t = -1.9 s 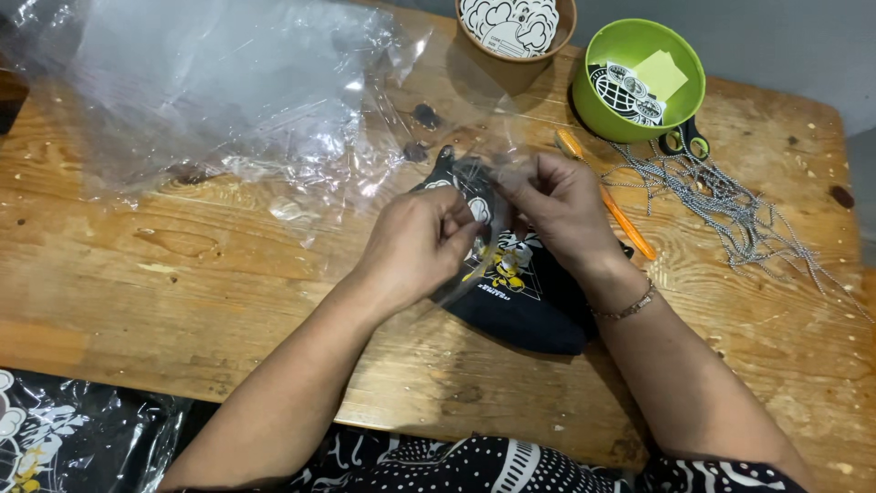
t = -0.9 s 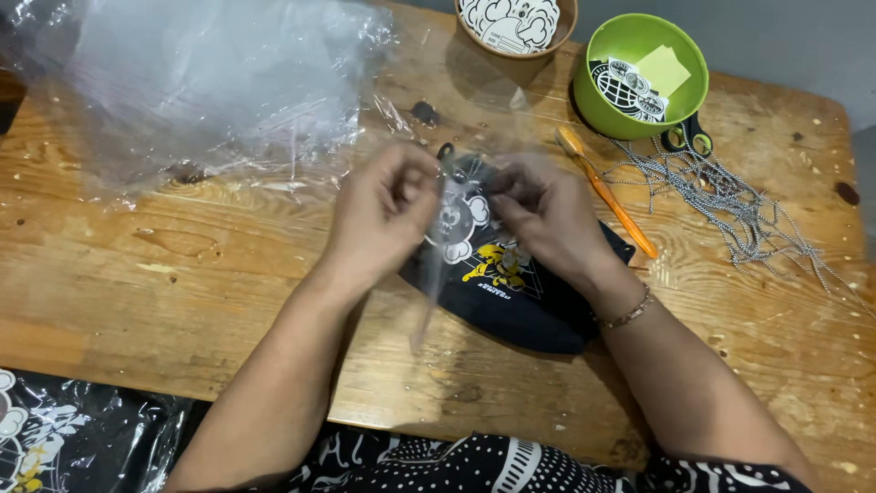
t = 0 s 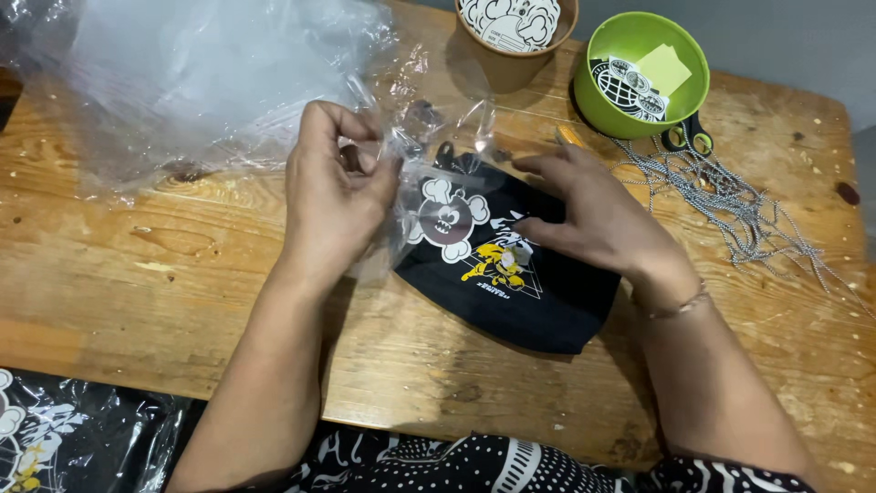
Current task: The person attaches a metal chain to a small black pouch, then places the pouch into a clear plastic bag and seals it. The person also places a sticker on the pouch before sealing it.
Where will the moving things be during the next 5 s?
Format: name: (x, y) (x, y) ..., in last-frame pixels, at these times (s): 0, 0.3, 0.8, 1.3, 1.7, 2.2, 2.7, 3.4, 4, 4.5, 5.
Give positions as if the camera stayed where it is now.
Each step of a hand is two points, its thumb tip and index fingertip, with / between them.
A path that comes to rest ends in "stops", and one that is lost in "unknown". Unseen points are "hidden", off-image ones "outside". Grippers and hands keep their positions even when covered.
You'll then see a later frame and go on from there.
clear plastic bag: (404, 151) (418, 138) (414, 129) (427, 124) (444, 115) (446, 110) (448, 110) (442, 114) (431, 110) (421, 112) (416, 115)
round globe sticker: (620, 89) (620, 89) (620, 89) (620, 89) (620, 89) (615, 77) (630, 85) (693, 57) (525, 308) (504, 316) (500, 314)
left hand: (394, 157)/(363, 136) (389, 162)/(391, 165) (383, 179)/(406, 166) (421, 183)/(427, 178) (427, 189)/(446, 186) (437, 186)/(452, 186) (442, 192)/(463, 189) (436, 190)/(457, 184) (420, 183)/(442, 178) (427, 190)/(448, 184) (427, 190)/(447, 183)
right hand: (513, 225)/(515, 162) (531, 234)/(540, 187) (554, 239)/(579, 209) (567, 204)/(582, 172) (643, 92)/(644, 84) (603, 105)/(626, 65) (639, 70)/(646, 55) (745, 32)/(737, 43) (538, 286)/(529, 266) (500, 324)/(507, 286) (488, 345)/(483, 307)

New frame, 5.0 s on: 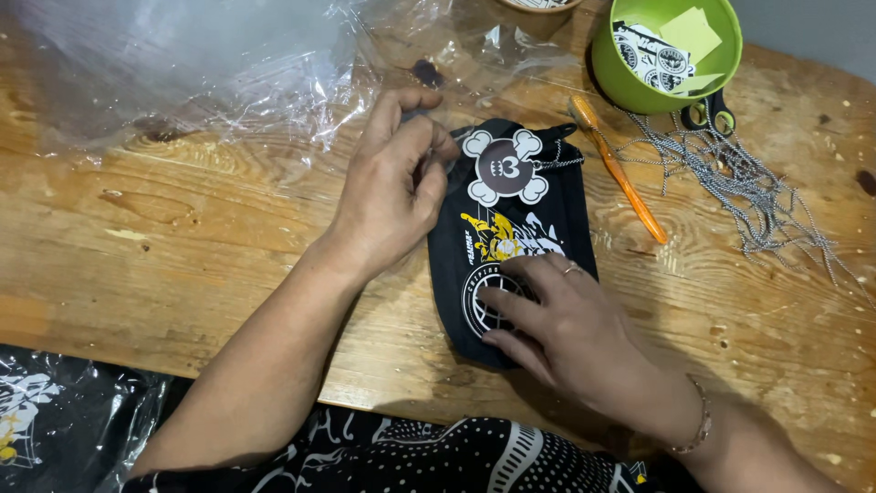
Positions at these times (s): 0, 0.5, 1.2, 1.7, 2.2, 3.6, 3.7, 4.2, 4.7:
black printed pouch with skull tag: (509, 242) (509, 242) (512, 245) (502, 251) (496, 258) (583, 248) (582, 239) (563, 244) (590, 192)
clear plastic bag: (418, 75) (416, 75) (419, 77) (409, 77) (402, 79) (375, 123) stops
round globe sticker: (498, 300) (497, 297) (497, 297) (492, 307) (492, 309) (607, 285) (600, 276) (570, 281) (593, 237)
left hand: (426, 163)/(449, 156) (423, 161)/(444, 155) (428, 166)/(450, 158) (429, 165)/(454, 161) (432, 166)/(455, 160) (450, 172)/(473, 132) (441, 162)/(465, 118) (463, 179)/(493, 119) (446, 151)/(449, 157)
right hand: (484, 332)/(481, 292) (492, 330)/(486, 299) (545, 250)/(591, 187) (489, 303)/(568, 174) (494, 306)/(546, 242) (617, 258)/(611, 197) (607, 249)/(609, 201) (578, 254)/(582, 197) (615, 220)/(639, 166)

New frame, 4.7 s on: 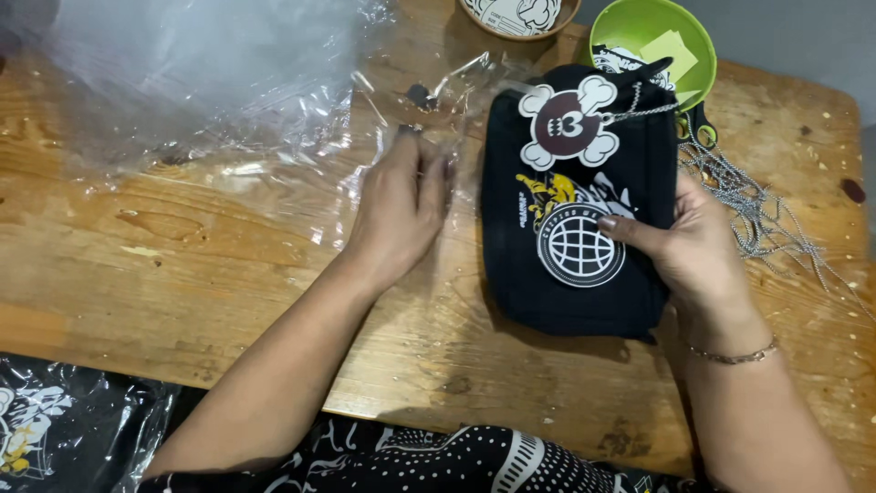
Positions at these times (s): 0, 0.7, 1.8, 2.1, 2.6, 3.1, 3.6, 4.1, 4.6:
black printed pouch with skull tag: (578, 203) (603, 230) (598, 225) (557, 238) (543, 229) (548, 207) (549, 201) (545, 200) (537, 201)
clear plastic bag: (370, 144) (354, 148) (352, 164) (344, 176) (353, 188) (373, 189) (393, 176) (394, 175) (384, 171)
round globe sticker: (580, 245) (615, 273) (610, 256) (570, 269) (546, 261) (545, 237) (541, 232) (537, 227) (518, 238)
left hand: (436, 167)/(439, 173) (431, 197)/(433, 188) (435, 175)/(434, 148) (450, 181)/(451, 164) (484, 199)/(495, 166) (493, 250)/(508, 201) (484, 283)/(478, 249) (489, 305)/(486, 267) (503, 296)/(489, 248)
right hand: (600, 228)/(621, 177) (629, 251)/(629, 192) (620, 238)/(622, 188) (576, 249)/(584, 198) (554, 242)/(571, 199) (558, 218)/(585, 185) (556, 213)/(584, 187) (555, 211)/(584, 188) (530, 227)/(625, 165)

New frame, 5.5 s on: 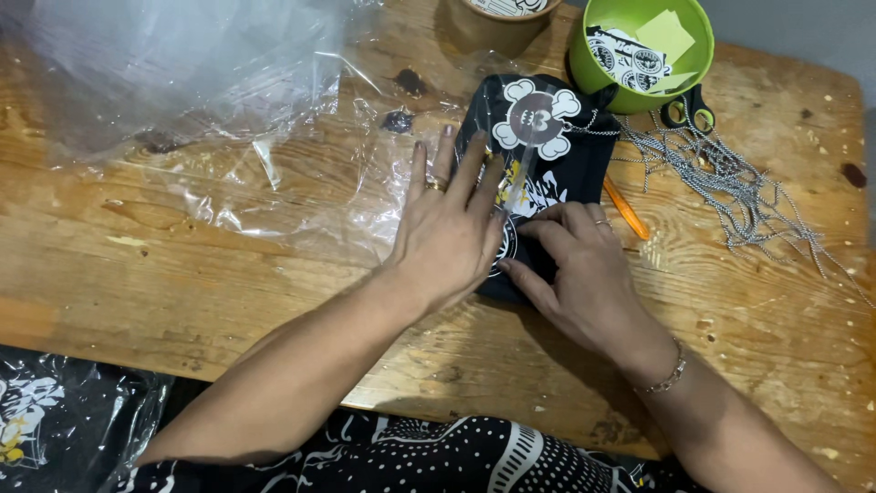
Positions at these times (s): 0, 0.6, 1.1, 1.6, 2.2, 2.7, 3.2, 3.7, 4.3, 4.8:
black printed pouch with skull tag: (531, 189) (521, 190) (499, 200) (490, 199) (465, 226) (460, 221) (463, 238) (468, 236) (477, 230) (484, 225)
clear plastic bag: (363, 164) (364, 161) (374, 154) (377, 153) (413, 124) (412, 110) (428, 118) (434, 116) (451, 114) (464, 111)
round globe sticker: (495, 244) (493, 247) (463, 243) (433, 238) (398, 232) (398, 220) (397, 208) (406, 204) (416, 198) (426, 190)
left hand: (503, 211)/(502, 164) (512, 233)/(510, 172) (542, 246)/(522, 175) (547, 309)/(499, 210) (424, 342)/(460, 257) (432, 311)/(378, 215) (391, 305)/(380, 191) (392, 298)/(375, 192) (407, 294)/(383, 191) (415, 283)/(403, 171)
right hand: (504, 265)/(519, 229) (565, 208)/(567, 205) (552, 237)/(558, 222) (539, 120)/(551, 83) (554, 184)/(563, 159) (535, 164)/(529, 125) (559, 191)/(575, 161) (574, 183)/(572, 180) (603, 173)/(602, 166) (607, 199)/(608, 193)

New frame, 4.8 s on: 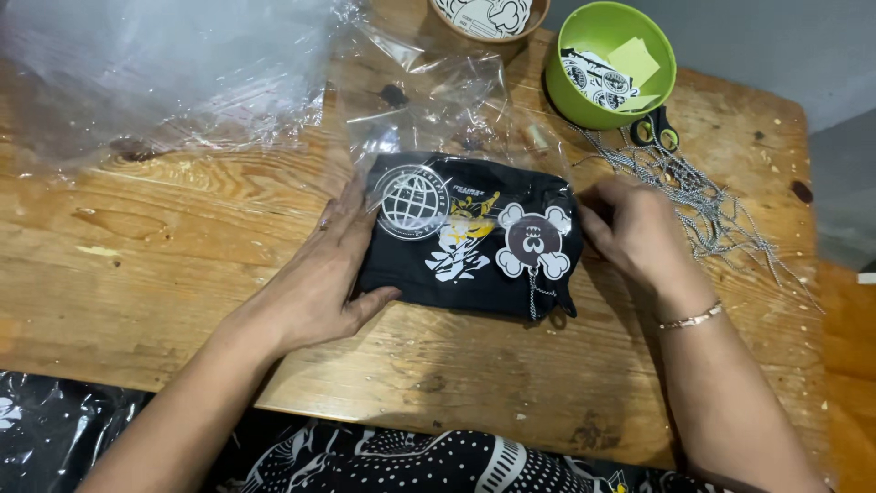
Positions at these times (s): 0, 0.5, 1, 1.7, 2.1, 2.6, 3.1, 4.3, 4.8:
black printed pouch with skull tag: (468, 236) (473, 229) (470, 222) (467, 225) (466, 233) (460, 233) (447, 231) (454, 228) (454, 232)
round globe sticker: (412, 201) (418, 194) (417, 191) (408, 191) (414, 195) (414, 193) (394, 188) (408, 180) (408, 183)
left hand: (401, 292)/(390, 183) (410, 304)/(376, 158) (410, 294)/(373, 166) (410, 285)/(376, 168) (408, 287)/(378, 180) (394, 252)/(363, 160) (399, 273)/(346, 148) (406, 271)/(332, 184) (375, 197)/(312, 124)
right hand: (584, 212)/(585, 206) (580, 315)/(588, 184) (579, 235)/(595, 167) (577, 203)/(578, 200) (582, 215)/(586, 233) (576, 234)/(584, 245) (549, 319)/(548, 246) (569, 226)/(571, 238) (558, 230)/(566, 191)

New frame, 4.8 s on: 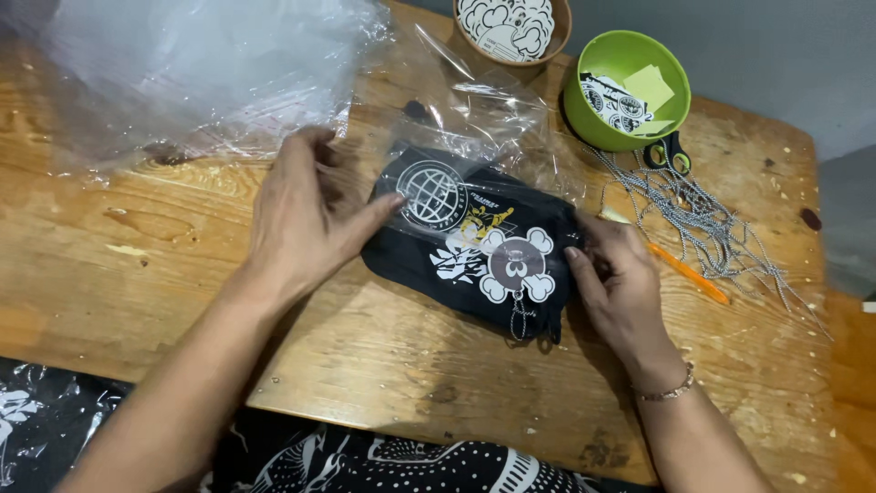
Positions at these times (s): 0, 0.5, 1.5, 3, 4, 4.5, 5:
black printed pouch with skull tag: (472, 244) (443, 270) (466, 285) (482, 246) (479, 241) (437, 231) (446, 209)
clear plastic bag: (479, 144) (456, 156) (446, 169) (476, 159) (476, 161) (446, 157) (454, 138)
round globe sticker: (430, 194) (402, 232) (408, 258) (430, 211) (425, 207) (399, 197) (407, 174)
left hand: (399, 207)/(342, 135) (446, 59)/(457, 55) (395, 385)/(418, 200) (419, 301)/(414, 179) (420, 307)/(408, 182) (528, 337)/(538, 219) (521, 302)/(529, 223)
right hand: (573, 246)/(582, 208) (555, 264)/(546, 259) (571, 255)/(567, 254) (579, 254)/(589, 221) (573, 255)/(582, 254) (557, 242)/(564, 253) (558, 248)/(561, 250)

